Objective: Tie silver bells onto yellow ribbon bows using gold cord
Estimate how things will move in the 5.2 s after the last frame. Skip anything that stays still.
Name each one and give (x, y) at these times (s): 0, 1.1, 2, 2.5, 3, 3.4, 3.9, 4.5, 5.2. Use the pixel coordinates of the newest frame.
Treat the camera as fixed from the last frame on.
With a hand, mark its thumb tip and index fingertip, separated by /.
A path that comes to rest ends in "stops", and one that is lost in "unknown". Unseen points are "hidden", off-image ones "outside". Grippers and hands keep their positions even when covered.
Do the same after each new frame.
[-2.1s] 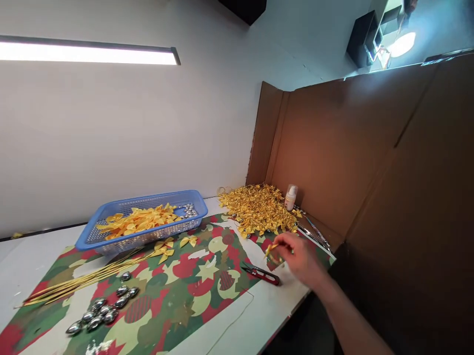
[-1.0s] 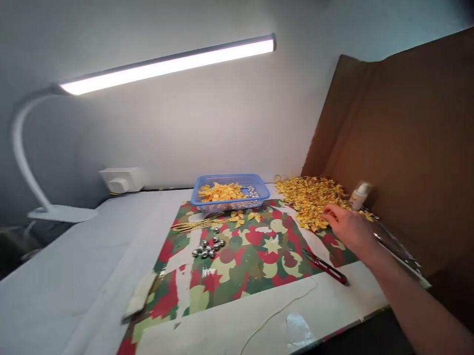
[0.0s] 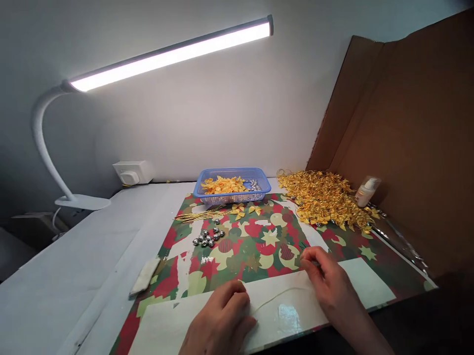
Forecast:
needle with pale yellow thread: (280, 294) (259, 310) (260, 261) (253, 269) (247, 296) (257, 300) (251, 298) (247, 306) (283, 283)
right hand: (306, 258)/(307, 272) (289, 251)/(286, 245) (285, 178)/(289, 175) (299, 189)/(295, 181) (281, 247)/(277, 249) (294, 240)/(279, 240) (295, 243)/(284, 246) (284, 251)/(274, 257) (321, 233)/(313, 232)

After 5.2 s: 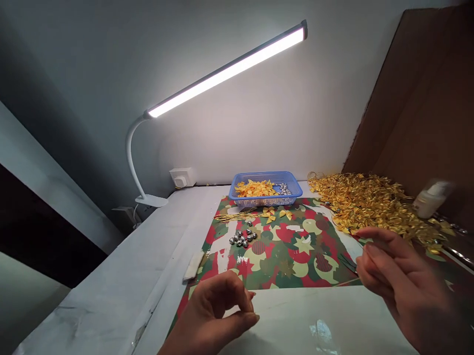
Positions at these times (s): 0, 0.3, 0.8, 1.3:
needle with pale yellow thread: (322, 289) (330, 288) (335, 281) hidden
left hand: (259, 314)/(245, 319) (260, 316)/(250, 316) (277, 289)/(275, 286) (291, 208)/(290, 202)
right hand: (367, 241)/(356, 239) (369, 243)/(361, 240) (366, 246)/(360, 245) (362, 267)/(358, 265)

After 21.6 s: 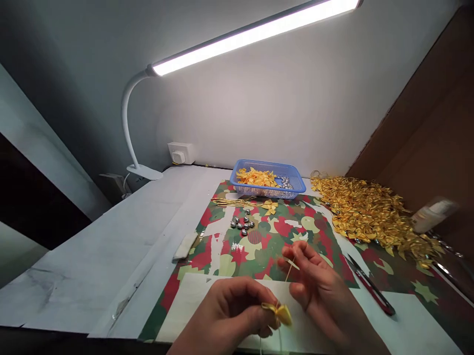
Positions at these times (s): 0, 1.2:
yellow ribbon bow: (279, 313) (273, 287)
right hand: (296, 251)/(297, 257) (281, 284)/(277, 303)

